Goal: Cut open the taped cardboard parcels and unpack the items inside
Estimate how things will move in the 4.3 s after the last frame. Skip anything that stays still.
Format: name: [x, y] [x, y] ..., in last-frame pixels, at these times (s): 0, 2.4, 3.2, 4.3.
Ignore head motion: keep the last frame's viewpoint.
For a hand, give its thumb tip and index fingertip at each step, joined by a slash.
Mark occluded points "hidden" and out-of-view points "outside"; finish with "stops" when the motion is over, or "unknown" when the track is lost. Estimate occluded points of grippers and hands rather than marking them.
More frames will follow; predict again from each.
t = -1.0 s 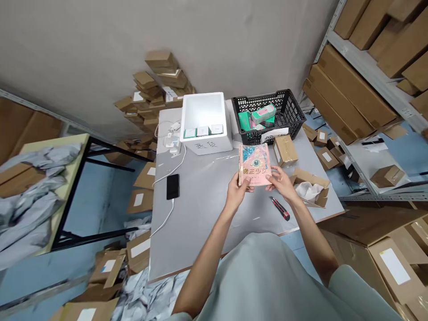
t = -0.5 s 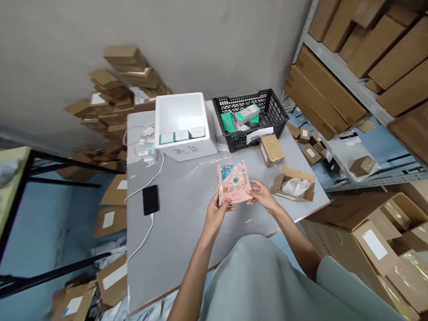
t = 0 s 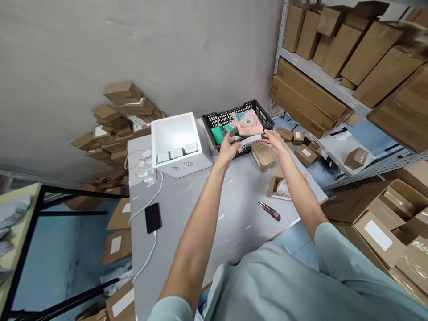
left hand: [241, 145]/[235, 135] outside [210, 294]/[208, 282] [261, 225]/[258, 228]
right hand: [261, 132]/[264, 132] outside outside/[288, 297] [301, 216]/[295, 213]

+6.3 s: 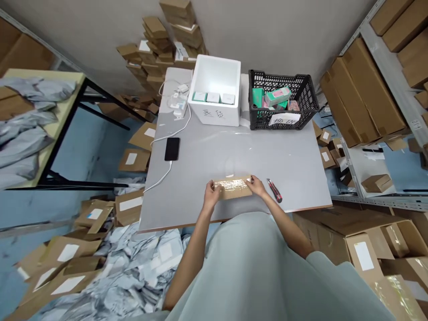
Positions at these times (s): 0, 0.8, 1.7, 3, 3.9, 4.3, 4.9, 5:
small taped cardboard parcel: [233, 187] [225, 190] [233, 185] [232, 186] [231, 188] stops
left hand: [222, 184]/[216, 180] [210, 203]/[206, 188] [219, 194]/[217, 186] [213, 195]/[216, 194] [217, 197]/[214, 192] [214, 193]/[212, 188] [216, 195]/[210, 188] [216, 195]/[210, 185]

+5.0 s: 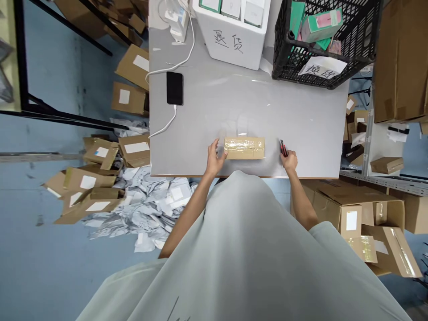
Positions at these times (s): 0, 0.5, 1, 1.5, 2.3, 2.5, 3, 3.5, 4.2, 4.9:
small taped cardboard parcel: [244, 149] [242, 147] [245, 148] [244, 147] [245, 148] [244, 147] [249, 148] [245, 147] [246, 147] [270, 143]
red and black utility knife: [284, 149] [237, 145] [232, 146] [233, 146] [279, 147] [302, 148] [279, 154] [273, 149] [295, 149] [295, 159]
left hand: [228, 151]/[220, 139] [228, 151]/[228, 141] [229, 151]/[229, 141] [228, 152]/[229, 141] [230, 151]/[227, 141] [229, 151]/[226, 141] [249, 157]/[246, 139] [253, 158]/[253, 137] [254, 157]/[254, 136] [269, 158]/[265, 125]
right hand: [282, 154]/[285, 152] [247, 146]/[243, 144] [243, 146]/[238, 147] [233, 149]/[230, 148] [278, 147]/[272, 151] [297, 149]/[291, 152] [279, 159]/[276, 153] [274, 150]/[267, 149] [286, 149]/[281, 151] [287, 164]/[291, 157]

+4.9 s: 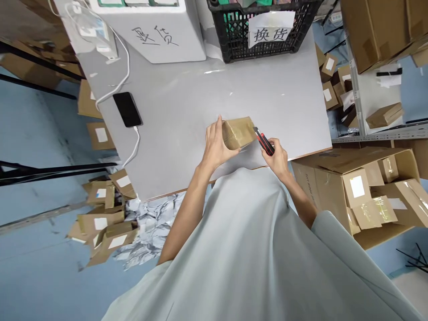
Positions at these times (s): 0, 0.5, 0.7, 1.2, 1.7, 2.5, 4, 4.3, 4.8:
red and black utility knife: [265, 143] [248, 148] [245, 149] [239, 151] [235, 150] [245, 157] [241, 156] stops
left hand: [242, 150]/[222, 115] [233, 147]/[220, 133] [223, 138]/[223, 138] [226, 141]/[224, 139] [223, 140]/[222, 139] stops
right hand: [263, 150]/[265, 141] [248, 153]/[248, 147] [246, 155]/[244, 149] [242, 156]/[238, 150] [237, 152]/[233, 151] [249, 161]/[245, 157] stops

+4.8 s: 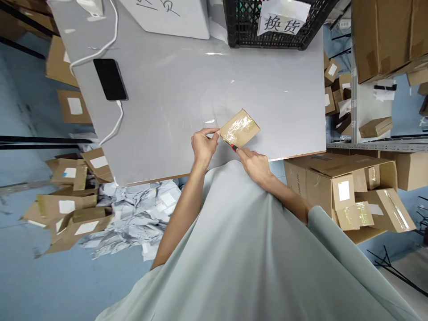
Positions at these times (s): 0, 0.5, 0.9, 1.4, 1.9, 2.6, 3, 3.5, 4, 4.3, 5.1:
small taped cardboard parcel: [239, 129] [239, 130] [242, 134] [242, 127] [233, 134] [231, 133] [205, 140] [195, 148] [196, 147] [196, 145] [203, 146]
red and black utility knife: [237, 150] [236, 150] [245, 158] [277, 150] [257, 141] [246, 128] [217, 134] [213, 152] [212, 152] [211, 146] [245, 163]
left hand: [218, 133]/[220, 131] [217, 133]/[219, 130] [219, 136]/[222, 134] [253, 145]/[248, 121] [242, 149]/[241, 130] [241, 146]/[241, 127] [215, 153]/[214, 135] [205, 162]/[205, 143] [206, 161]/[208, 143] [208, 161]/[209, 142] [202, 164]/[202, 133]
right hand: [243, 156]/[238, 153] [243, 158]/[236, 153] [253, 166]/[247, 164] [276, 155]/[276, 148] [260, 147]/[257, 136] [253, 140]/[245, 123] [226, 146]/[218, 131] [220, 167]/[216, 149] [217, 167]/[217, 148] [214, 159]/[213, 142] [239, 168]/[240, 165]

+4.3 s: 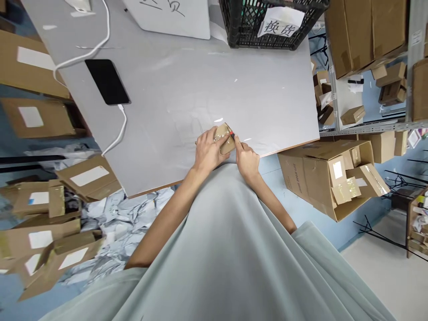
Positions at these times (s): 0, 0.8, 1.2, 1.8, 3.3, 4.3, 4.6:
small taped cardboard parcel: [219, 140] [228, 139] [224, 147] [225, 148] [230, 148] [235, 142] [233, 139]
red and black utility knife: [235, 138] [265, 151] [252, 142] [220, 151] [268, 142] [272, 159] [253, 157]
left hand: [231, 153]/[230, 136] [229, 156]/[227, 127] [213, 163]/[200, 136] [211, 159]/[201, 141] [215, 159]/[213, 146] [245, 155]/[244, 124] [231, 161]/[215, 131]
right hand: [240, 150]/[235, 135] [262, 155]/[259, 154] [250, 145]/[248, 147] [221, 153]/[222, 153] [267, 145]/[266, 144] [271, 160]/[266, 155] [253, 160]/[249, 154]

